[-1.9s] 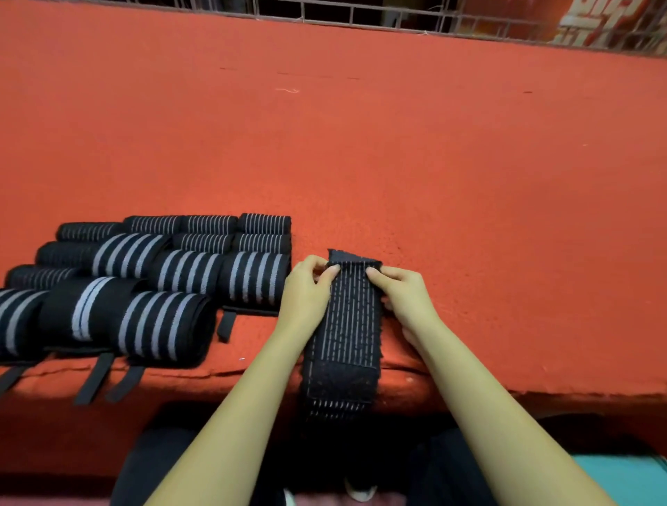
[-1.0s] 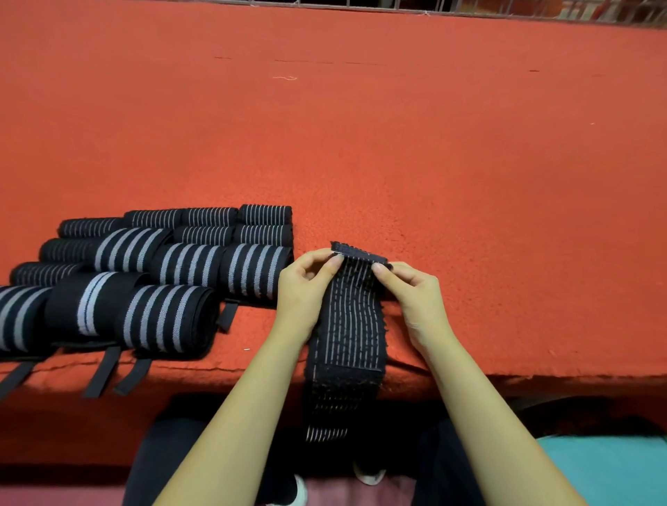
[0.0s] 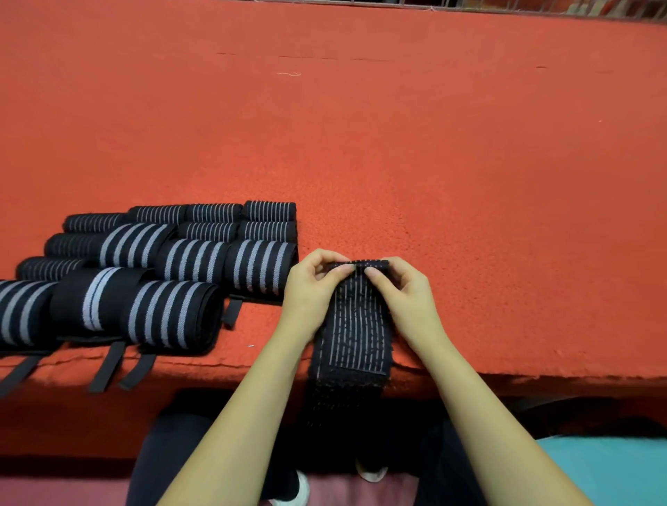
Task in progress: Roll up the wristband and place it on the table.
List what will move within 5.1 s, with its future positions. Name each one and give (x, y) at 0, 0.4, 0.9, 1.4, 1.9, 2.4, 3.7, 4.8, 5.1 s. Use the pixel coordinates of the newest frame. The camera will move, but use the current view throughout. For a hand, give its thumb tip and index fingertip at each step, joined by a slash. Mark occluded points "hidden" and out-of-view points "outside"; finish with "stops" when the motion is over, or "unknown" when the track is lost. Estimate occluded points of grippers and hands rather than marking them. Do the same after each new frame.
black wristband with thin stripes: (354, 329) (359, 333) (358, 329) (358, 329) (359, 327) (358, 322) (398, 331) (370, 330) (370, 329)
left hand: (350, 266)/(349, 264) (361, 269)/(364, 266) (358, 267)/(361, 263) (355, 267)/(355, 261) (355, 274)/(358, 262) (350, 254)/(351, 254) (396, 233)/(407, 224) (358, 270)/(361, 268) (359, 274)/(363, 278)
right hand: (366, 269)/(362, 268) (369, 271)/(366, 270) (372, 266)/(366, 267) (371, 270)/(370, 256) (374, 266)/(369, 262) (368, 267)/(365, 258) (428, 233)/(422, 238) (377, 278)/(373, 270) (378, 271)/(371, 271)

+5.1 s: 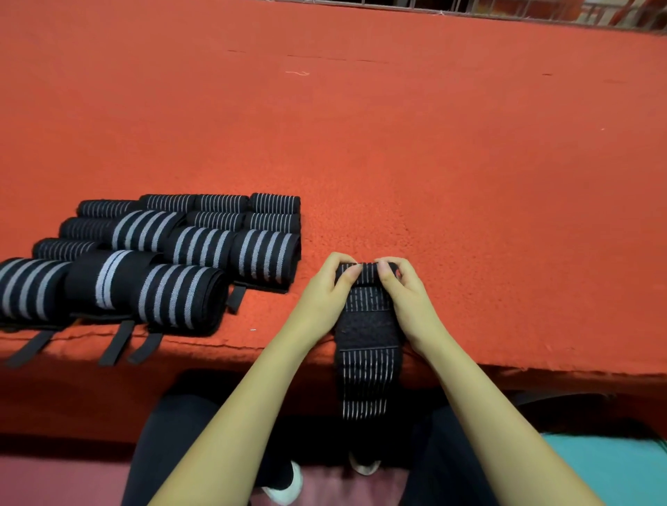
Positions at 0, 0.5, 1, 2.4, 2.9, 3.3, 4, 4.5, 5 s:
black wristband with thin stripes: (367, 318) (367, 316) (366, 315) (365, 313) (366, 309) (365, 306) (365, 303) (365, 300) (364, 296)

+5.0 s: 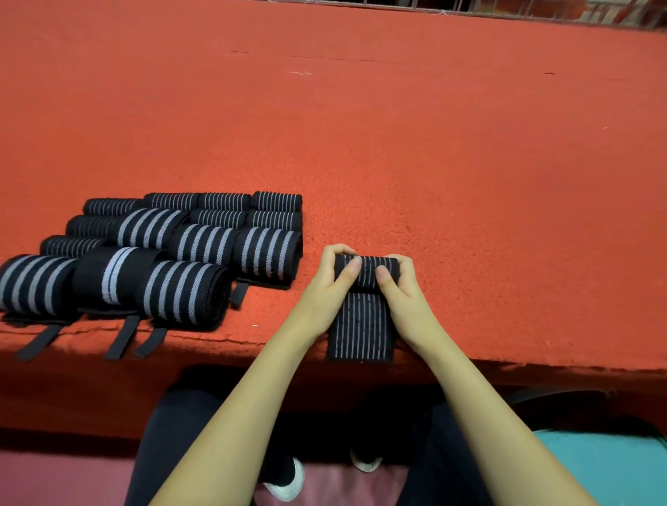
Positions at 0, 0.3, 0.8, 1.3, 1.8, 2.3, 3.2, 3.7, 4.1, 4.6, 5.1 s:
black wristband with thin stripes: (365, 292) (364, 291) (364, 284) (365, 279) (365, 276) (353, 283) (267, 300) (266, 295) (265, 296) (272, 296) (271, 306)
left hand: (364, 259)/(360, 257) (361, 266)/(360, 261) (358, 269)/(358, 261) (359, 271)/(359, 257) (358, 269)/(357, 259) (344, 295)/(343, 257) (244, 319)/(249, 281) (244, 311)/(247, 278) (241, 287)/(248, 257) (275, 287)/(276, 264) (273, 315)/(280, 275)
right hand: (377, 267)/(377, 261) (372, 265)/(370, 255) (374, 265)/(373, 257) (375, 264)/(376, 255) (369, 269)/(374, 252) (362, 274)/(364, 269) (280, 312)/(285, 279) (280, 307)/(284, 271) (320, 280)/(316, 261) (271, 232)/(264, 219) (267, 256)/(273, 226)

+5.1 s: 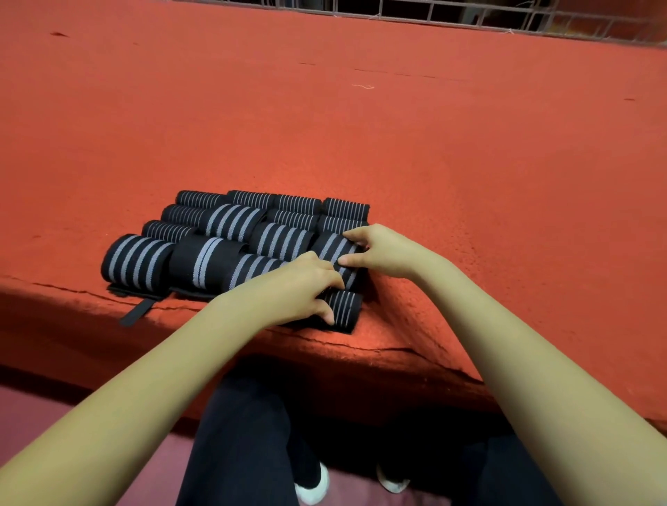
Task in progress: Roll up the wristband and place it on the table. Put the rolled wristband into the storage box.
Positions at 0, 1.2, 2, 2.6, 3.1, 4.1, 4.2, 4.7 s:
black wristband with thin stripes: (339, 309) (401, 271) outside outside outside outside outside outside
rolled black wristband with wide gray stripes: (339, 256) (460, 266) outside outside outside outside outside outside
left hand: (340, 318)/(347, 280) (397, 289)/(405, 252) outside outside outside outside outside outside
right hand: (337, 260)/(342, 232) (450, 293)/(476, 241) outside outside outside outside outside outside

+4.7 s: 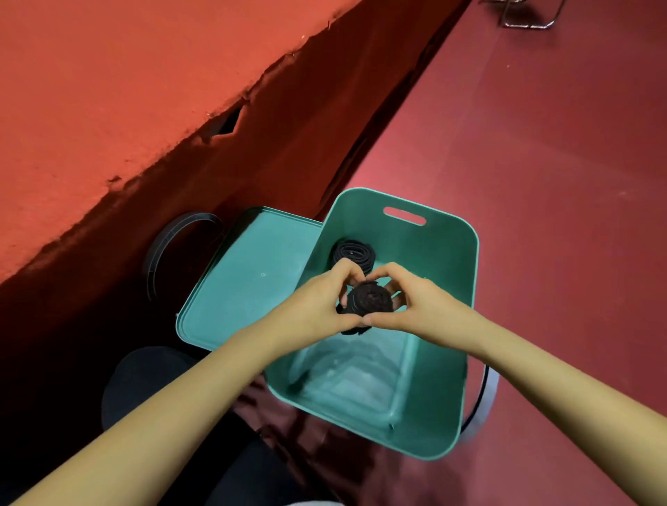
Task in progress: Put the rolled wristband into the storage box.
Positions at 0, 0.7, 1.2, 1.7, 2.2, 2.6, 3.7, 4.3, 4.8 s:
black wristband with thin stripes: (368, 303) (386, 268) (386, 264) (387, 263) (387, 269) stops
left hand: (370, 322)/(364, 287) (315, 284)/(326, 258) (319, 285)/(330, 258) (320, 287)/(328, 258) (290, 250)/(293, 229) (14, 240)/(13, 204) unknown
right hand: (360, 322)/(365, 284) (391, 276)/(395, 257) (380, 269)/(389, 251) (382, 278)/(394, 248) (360, 247)/(367, 229) (124, 216)/(130, 184) unknown

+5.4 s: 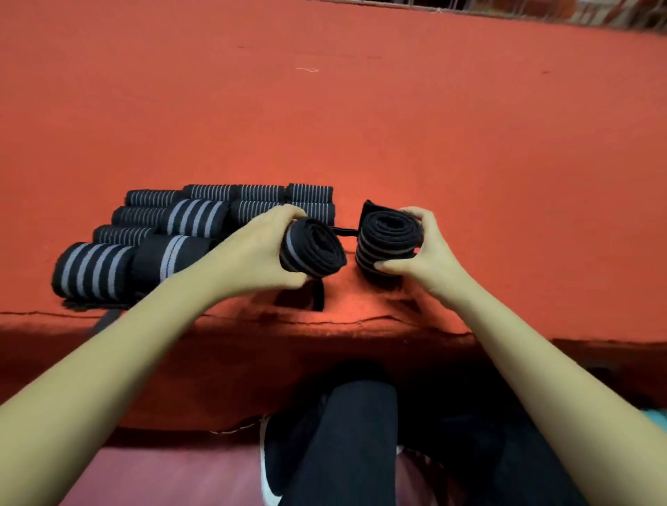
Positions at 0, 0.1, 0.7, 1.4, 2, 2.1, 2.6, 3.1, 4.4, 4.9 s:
rolled black wristband with wide gray stripes: (387, 240) (408, 244) (436, 275) outside outside outside outside outside hidden outside
rolled black wristband with wide gray stripes: (312, 248) (336, 249) (379, 267) outside outside outside outside outside outside outside
left hand: (308, 274)/(311, 222) (331, 276)/(332, 223) (373, 287)/(376, 243) outside outside outside outside outside outside outside
right hand: (382, 271)/(399, 220) (400, 276)/(419, 225) (424, 296)/(434, 249) outside outside outside outside outside outside outside

